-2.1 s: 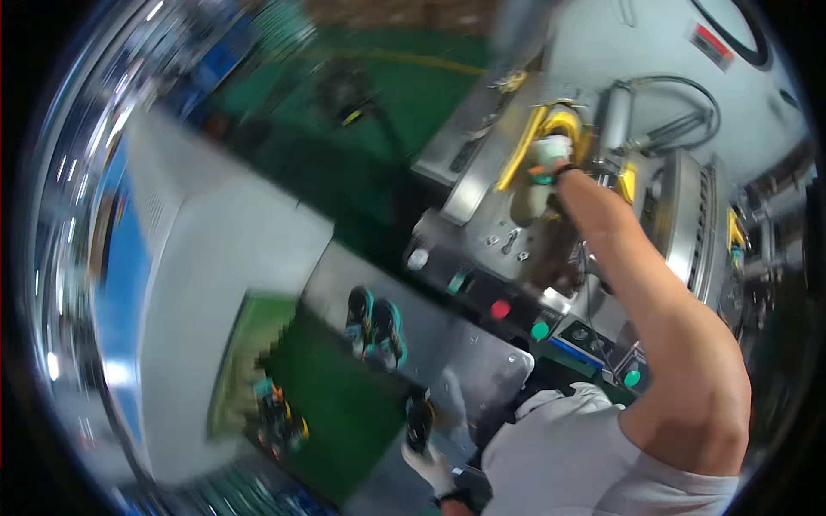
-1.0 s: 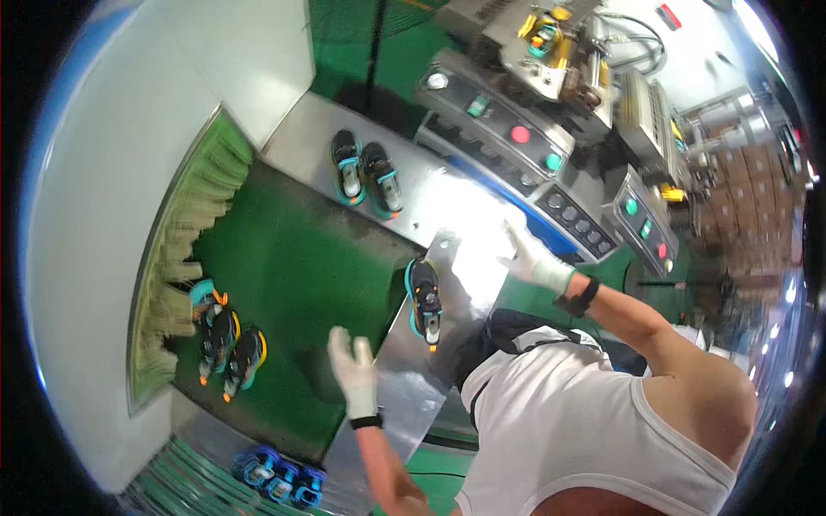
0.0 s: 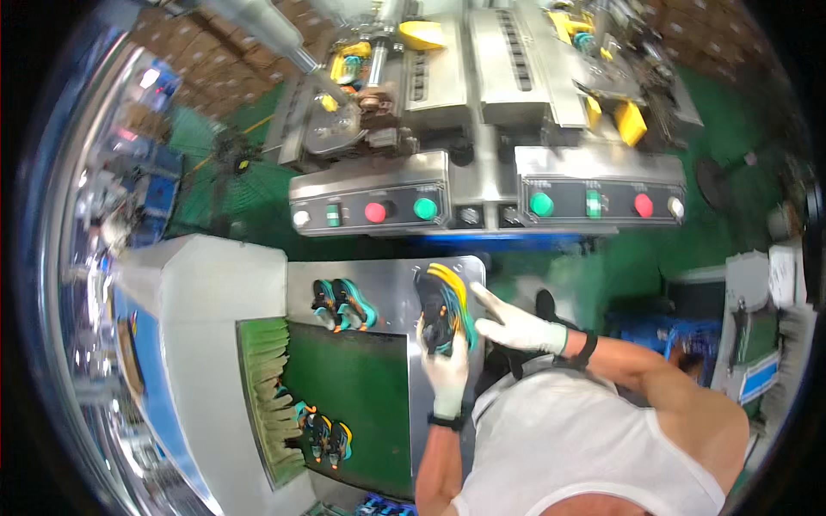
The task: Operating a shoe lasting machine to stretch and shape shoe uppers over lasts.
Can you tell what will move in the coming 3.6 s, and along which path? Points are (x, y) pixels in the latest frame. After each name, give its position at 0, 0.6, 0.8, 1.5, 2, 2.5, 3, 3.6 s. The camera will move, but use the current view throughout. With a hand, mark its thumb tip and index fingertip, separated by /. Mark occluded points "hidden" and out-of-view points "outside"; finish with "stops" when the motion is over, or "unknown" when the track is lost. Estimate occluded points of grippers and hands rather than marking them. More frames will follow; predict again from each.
black and teal sneaker: (350, 67) (350, 67) (350, 67) (350, 67) (350, 67) (361, 108) (367, 99) (349, 85)
black and teal sneaker: (444, 307) (426, 363) (427, 365) (428, 373) (420, 374) stops
left hand: (451, 340)/(419, 323) (445, 381)/(422, 378) (449, 380)/(425, 375) (449, 385)/(423, 377) (346, 304)/(314, 286) (364, 137)/(338, 123) (379, 120)/(354, 116) (354, 105)/(331, 92)
right hand: (467, 325)/(467, 275) (377, 267)/(361, 232) (375, 259)/(360, 221) (378, 338)/(348, 296) (411, 286)/(409, 245) (473, 208)/(454, 185) (491, 175)/(479, 161) (443, 131)/(434, 118)

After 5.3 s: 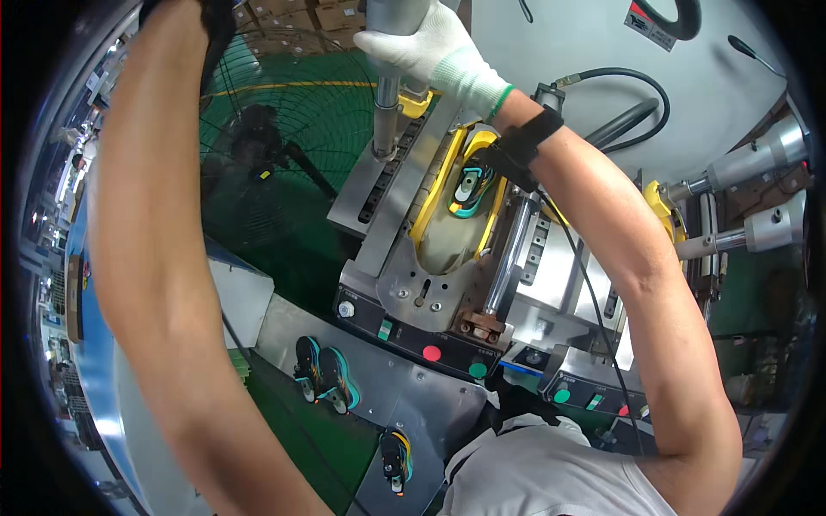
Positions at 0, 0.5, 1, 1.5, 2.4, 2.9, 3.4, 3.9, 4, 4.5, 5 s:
black and teal sneaker: (396, 459) (396, 459) (395, 437) (462, 449) (667, 445) (690, 402) (663, 255) (681, 265) stops
black and teal sneaker: (665, 275) (665, 275) (665, 275) (665, 275) (651, 267) (653, 270) (472, 424) (436, 385) (436, 382) (425, 389) (513, 434)
black and teal sneaker: (337, 379) (337, 379) (337, 379) (337, 379) (337, 379) (337, 379) (337, 379) (337, 379) (337, 379) (334, 366) (483, 448)
left hand: outside (323, 421)/(304, 402) (409, 452)/(385, 437) (466, 468)/(447, 438) (655, 276)/(647, 260) (659, 266)/(650, 244) (467, 431)/(449, 411) (445, 402)/(424, 387) (453, 400)/(429, 381) (354, 370)/(334, 360) (480, 448)/(473, 438)
right hand: (357, 45)/(385, 7) (447, 387)/(446, 345) (417, 445)/(425, 411) (444, 488)/(478, 441) (662, 463)/(662, 434) (682, 412)/(684, 397) (642, 249)/(643, 256) (623, 322)/(645, 292) (560, 382)/(576, 351) (425, 408)/(443, 388) (511, 441)/(518, 430)

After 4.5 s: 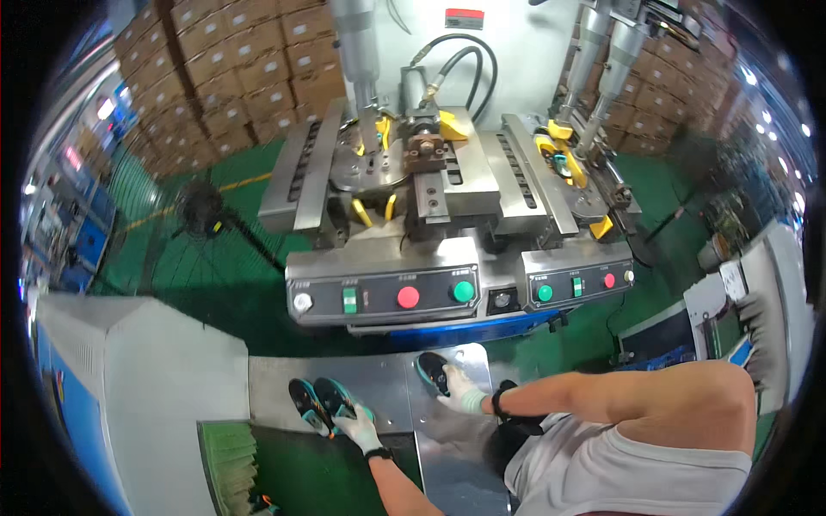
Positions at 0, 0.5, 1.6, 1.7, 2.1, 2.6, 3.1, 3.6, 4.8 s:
black and teal sneaker: (435, 373) (543, 360) hidden hidden hidden hidden hidden hidden hidden
black and teal sneaker: (338, 401) (519, 386) (746, 329) (746, 329) hidden hidden hidden hidden hidden
black and teal sneaker: (263, 492) (263, 492) (263, 492) (263, 492) (263, 492) (263, 492) outside (345, 466) (552, 223)
left hand: (359, 397)/(336, 400) (521, 392)/(509, 391) (622, 340)/(614, 333) (564, 350)/(554, 348) (348, 483)/(344, 485) outside (285, 476)/(273, 486) (352, 479)/(352, 475) (428, 285)/(402, 256)
right hand: (445, 390)/(451, 364) (543, 366)/(543, 360) (678, 322)/(676, 312) (647, 330)/(643, 317) (544, 363)/(536, 348) (559, 344)/(556, 335) (580, 360)/(585, 349) (480, 408)/(473, 390) (583, 216)/(550, 221)

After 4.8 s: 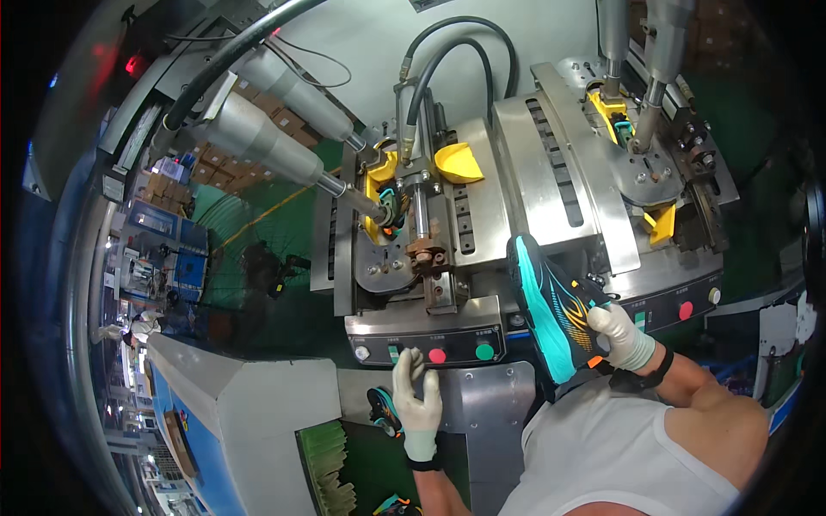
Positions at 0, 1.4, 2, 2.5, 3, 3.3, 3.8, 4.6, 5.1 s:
black and teal sneaker: (390, 209) (365, 268) (473, 412) stops
black and teal sneaker: (555, 310) (450, 261) (419, 218) (376, 237) stops
left hand: (429, 372)/(406, 348) (372, 282)/(349, 271) (495, 419)/(470, 421) (335, 375)/(316, 364) (159, 185)/(155, 172) (142, 174)/(140, 157) (176, 174)/(157, 156) outside outside
right hand: (588, 313)/(557, 303) (453, 265)/(450, 261) (402, 213)/(417, 201) (254, 194)/(266, 149) (230, 212)/(248, 174) (244, 187)/(263, 150) (238, 177)/(257, 140) (504, 369)/(473, 346) (586, 419)/(586, 393)

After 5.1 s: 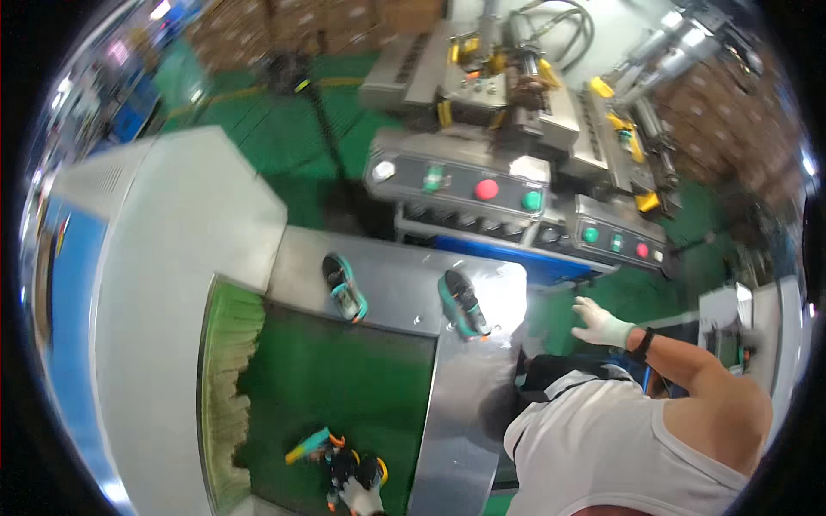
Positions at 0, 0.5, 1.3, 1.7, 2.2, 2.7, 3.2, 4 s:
black and teal sneaker: (627, 139) (627, 139) (600, 147) (635, 146) (516, 286) (481, 291) stops
black and teal sneaker: (369, 475) (468, 370) (684, 259) (669, 185) (598, 142) (652, 132) stops
left hand: (369, 484)/(349, 473) (467, 399)/(444, 372) (604, 147)/(595, 131) (626, 139)/(620, 126) (513, 295)/(492, 280) (548, 191)/(540, 191) outside outside
right hand: (573, 333)/(573, 308) (546, 314)/(524, 337) (706, 264)/(686, 255) (678, 192)/(669, 191) (591, 145)/(597, 148) (649, 71)/(647, 64) (639, 57)/(635, 54) (640, 59)/(640, 56)

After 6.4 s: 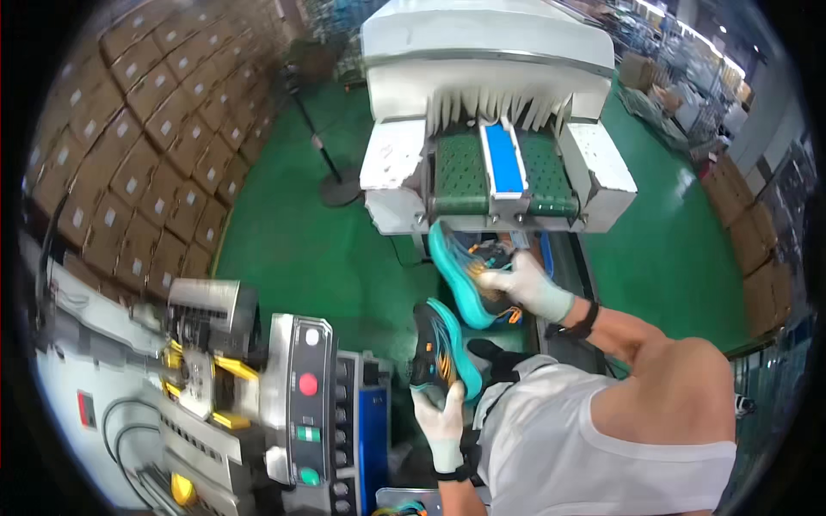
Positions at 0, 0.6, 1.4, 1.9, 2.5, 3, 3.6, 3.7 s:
black and teal sneaker: (407, 510) (407, 510) (382, 499) outside outside outside stops
black and teal sneaker: (443, 351) (447, 146) hidden hidden hidden hidden hidden hidden
black and teal sneaker: hidden hidden outside outside outside (237, 481) outside (222, 500)
left hand: (457, 389)/(430, 376) (462, 230)/(443, 219) outside outside outside (221, 514)/outside outside outside
right hand: (484, 281)/(482, 260) (476, 145)/(474, 129) (391, 492)/(364, 483) outside outside (239, 488)/(241, 474) outside (219, 509)/(215, 498)

